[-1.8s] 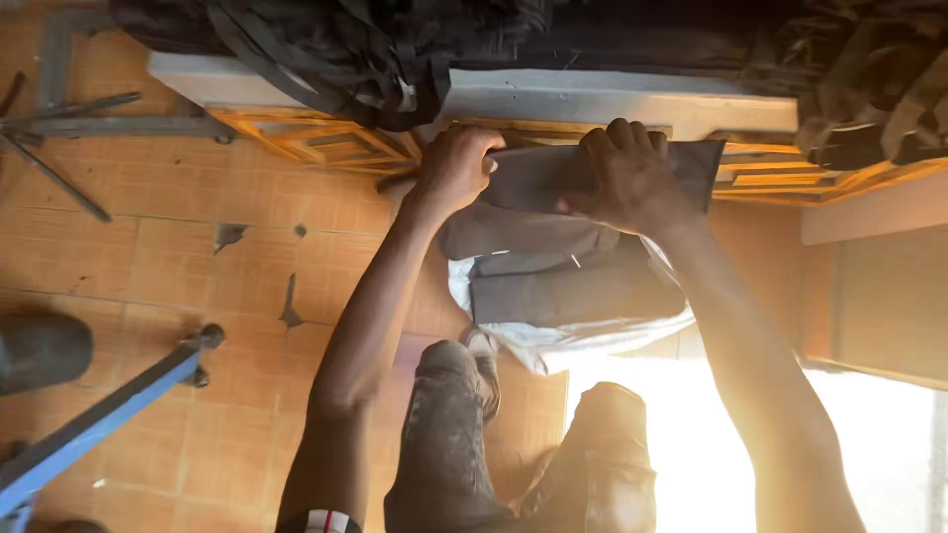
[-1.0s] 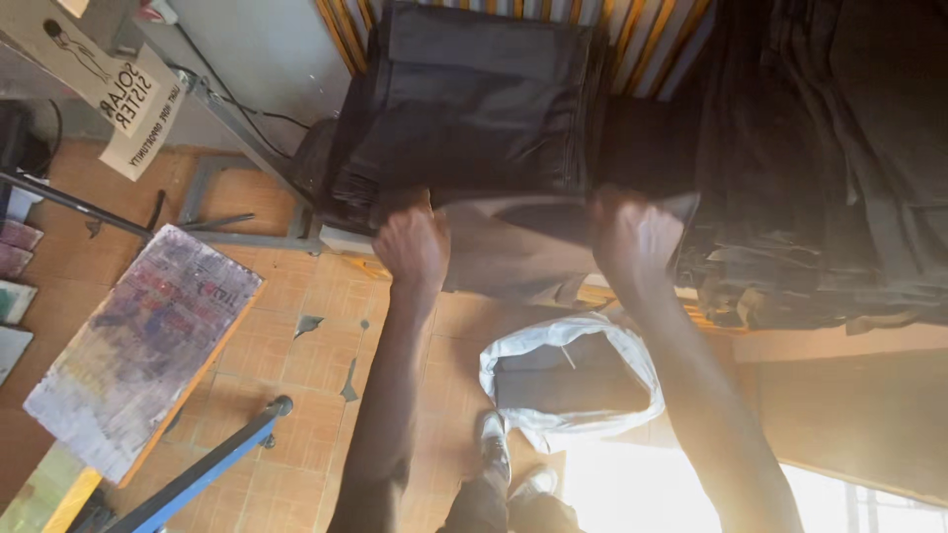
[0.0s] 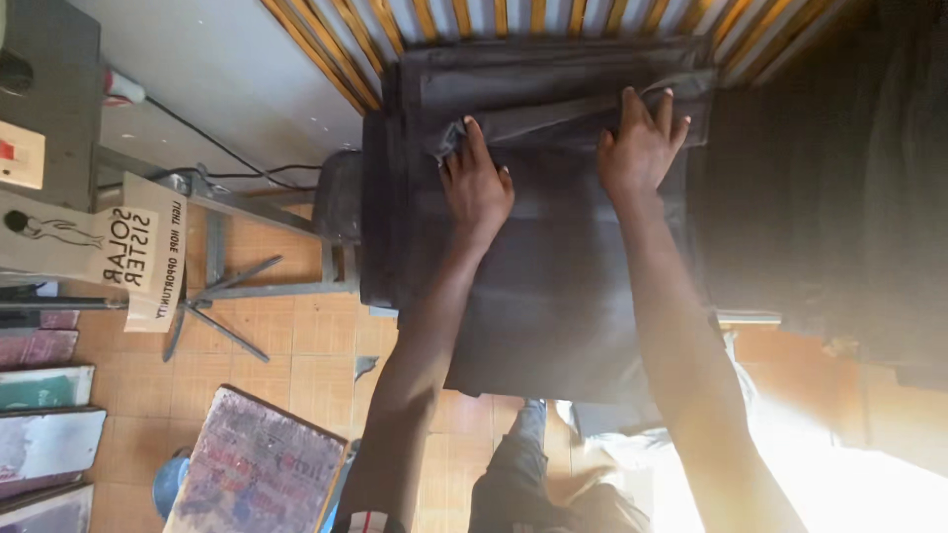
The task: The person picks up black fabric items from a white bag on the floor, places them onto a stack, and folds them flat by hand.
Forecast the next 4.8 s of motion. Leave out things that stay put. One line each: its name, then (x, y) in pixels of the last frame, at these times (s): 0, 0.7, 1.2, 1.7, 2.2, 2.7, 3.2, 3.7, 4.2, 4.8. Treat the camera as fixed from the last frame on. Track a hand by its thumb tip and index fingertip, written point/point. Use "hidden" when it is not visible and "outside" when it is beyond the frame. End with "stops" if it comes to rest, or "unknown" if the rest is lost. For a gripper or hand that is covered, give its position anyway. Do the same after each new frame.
black fabric piece: (560, 252) (548, 232) (544, 229) (536, 220) (536, 220) (536, 220) (536, 220) (536, 220) hidden hidden
left hand: (501, 172)/(467, 119) (500, 124)/(462, 86) (506, 117)/(466, 82) (524, 182)/(487, 140) (536, 292)/(493, 261) (536, 292)/(492, 262) (580, 325)/(549, 290) (654, 408)/(658, 409) (645, 410)/(644, 404) (624, 427)/(633, 398)
right hand: (607, 140)/(627, 93) (588, 116)/(624, 82) (581, 121)/(616, 86) (565, 192)/(601, 164) (590, 282)/(621, 250) (588, 282)/(623, 255) (605, 319)/(634, 285) (681, 400)/(690, 375) (666, 403)/(666, 396) (651, 420)/(646, 401)

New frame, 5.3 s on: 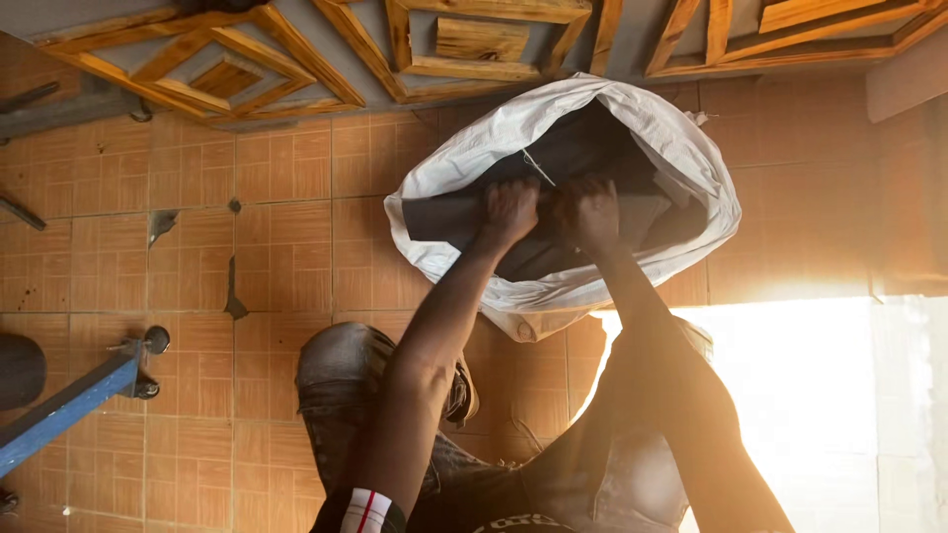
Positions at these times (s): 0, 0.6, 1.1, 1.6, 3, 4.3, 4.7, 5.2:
black fabric piece: (545, 219) (538, 197) (503, 150) (503, 174) (514, 206) (525, 170) (508, 154) outside
left hand: (530, 204)/(531, 188) (509, 192)/(492, 167) (502, 141)/(497, 145) (467, 170)/(483, 176) (518, 166)/(507, 154) (461, 116)/(452, 116) (466, 94)/(422, 110) outside
right hand: (562, 198)/(561, 190) (544, 179)/(551, 157) (507, 178)/(503, 162) (525, 193)/(523, 187) (522, 190)/(534, 181) (549, 101)/(579, 99) (525, 71)/(572, 103) outside

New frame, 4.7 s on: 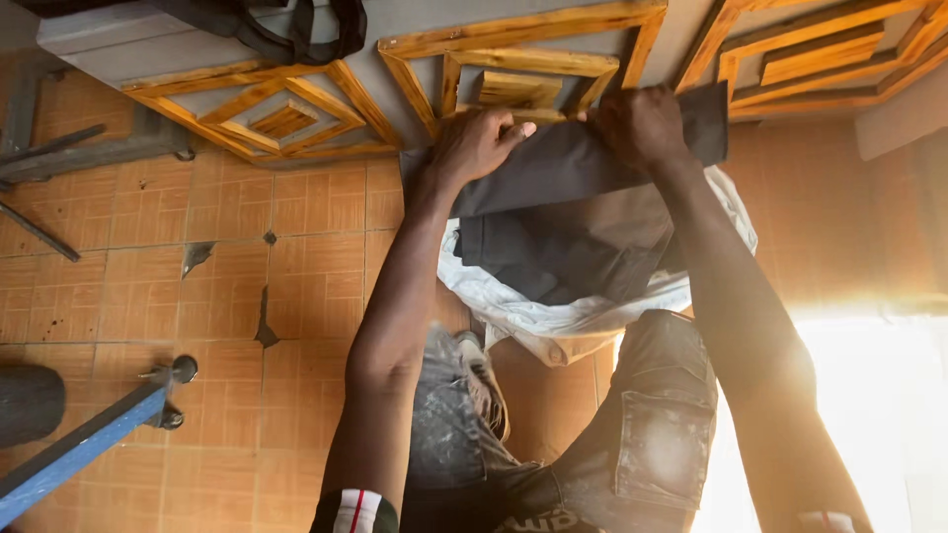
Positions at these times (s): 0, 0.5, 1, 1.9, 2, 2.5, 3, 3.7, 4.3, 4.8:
black fabric piece: (563, 178) outside hidden hidden outside outside outside outside outside outside
left hand: (533, 125)/(492, 139) outside outside unknown
right hand: (580, 106)/(625, 132) outside unknown

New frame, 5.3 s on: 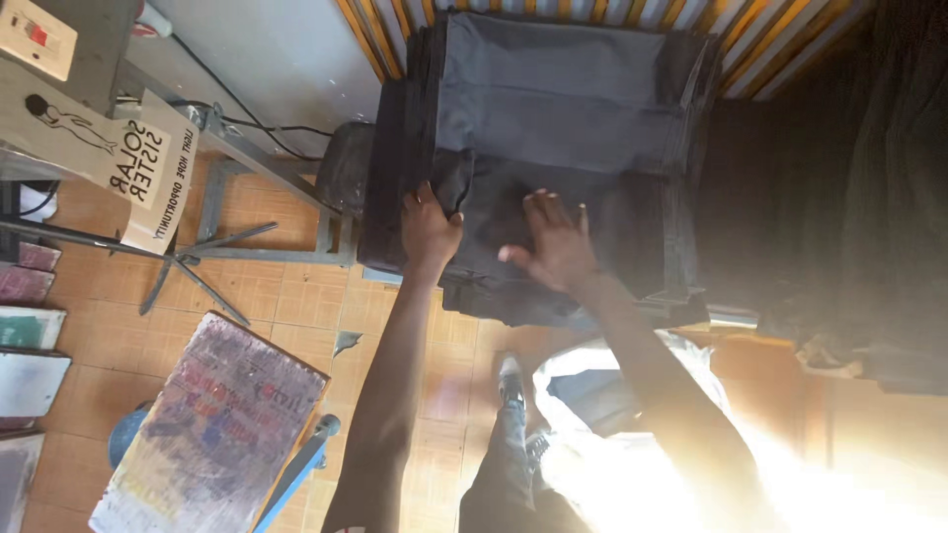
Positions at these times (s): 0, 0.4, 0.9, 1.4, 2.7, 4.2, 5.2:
left hand: (457, 217)/(423, 186) (452, 188)/(443, 170) (468, 201)/(474, 172) (446, 202)/(418, 197) (544, 229)/(537, 206) (543, 84)/(518, 43) (599, 275)/(584, 234)
right hand: (498, 244)/(527, 203) (522, 213)/(523, 199) (565, 181)/(562, 171) (505, 257)/(495, 242) (586, 267)/(628, 239) (616, 108)/(669, 82) (605, 270)/(631, 245)

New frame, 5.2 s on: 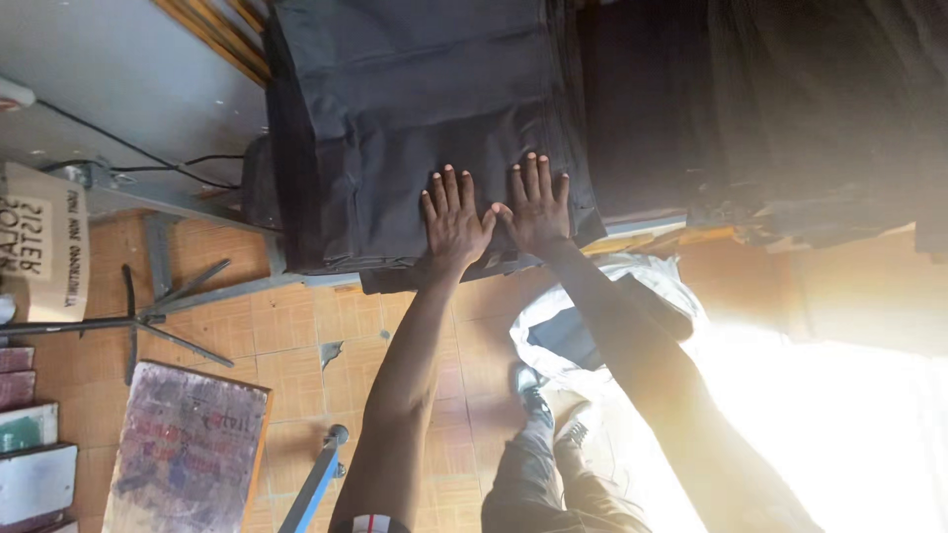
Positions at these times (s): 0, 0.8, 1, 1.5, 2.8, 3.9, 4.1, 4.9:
left hand: (492, 211)/(466, 174) (538, 260)/(531, 228) (556, 277)/(560, 263) (592, 319)/(594, 310) (568, 336)/(566, 334) (560, 315)/(563, 305) (566, 322)/(564, 302) (577, 350)/(579, 333)
right hand: (491, 203)/(516, 172) (534, 265)/(536, 231) (567, 281)/(563, 265) (605, 304)/(606, 304) (574, 314)/(568, 316) (598, 334)/(616, 331) (598, 342)/(596, 338) (616, 334)/(609, 315)

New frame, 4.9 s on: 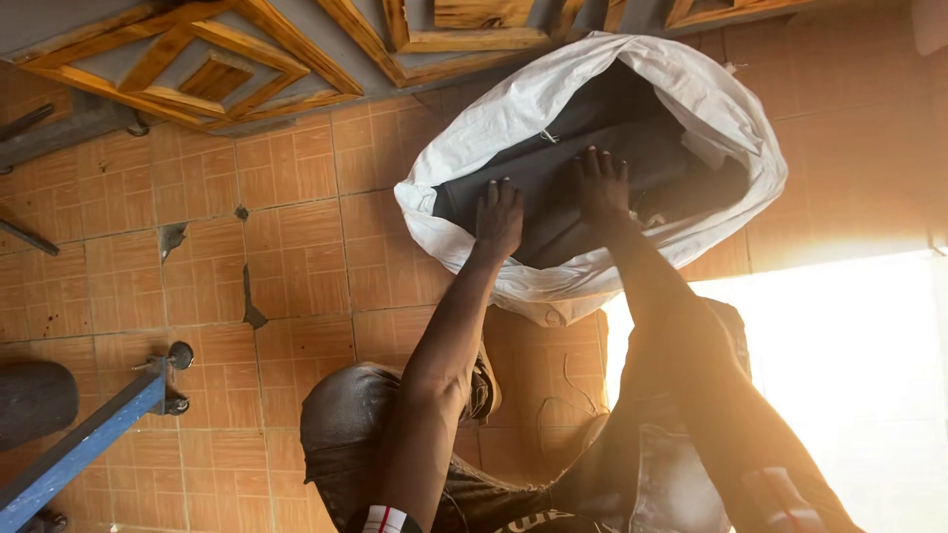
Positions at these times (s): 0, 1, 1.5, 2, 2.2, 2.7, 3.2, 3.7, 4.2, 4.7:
black fabric piece: (551, 200) (545, 159) (568, 167) (563, 209) (556, 203) (546, 202) (531, 167) (531, 156) (476, 82) outside
left hand: (514, 226)/(518, 192) (512, 126)/(516, 129) (522, 172)/(551, 83) (558, 196)/(561, 133) (541, 173)/(547, 135) (554, 171)/(547, 147) (535, 77)/(495, 99) (491, 157)/(517, 86) (443, 125)/(451, 26) outside
right hand: (589, 198)/(577, 163) (540, 191)/(539, 148) (570, 80)/(571, 62) (571, 125)/(554, 117) (548, 110)/(548, 112) (547, 182)/(533, 127) (569, 66)/(582, 79) (546, 89)/(559, 103) (543, 127)/(529, 16) outside

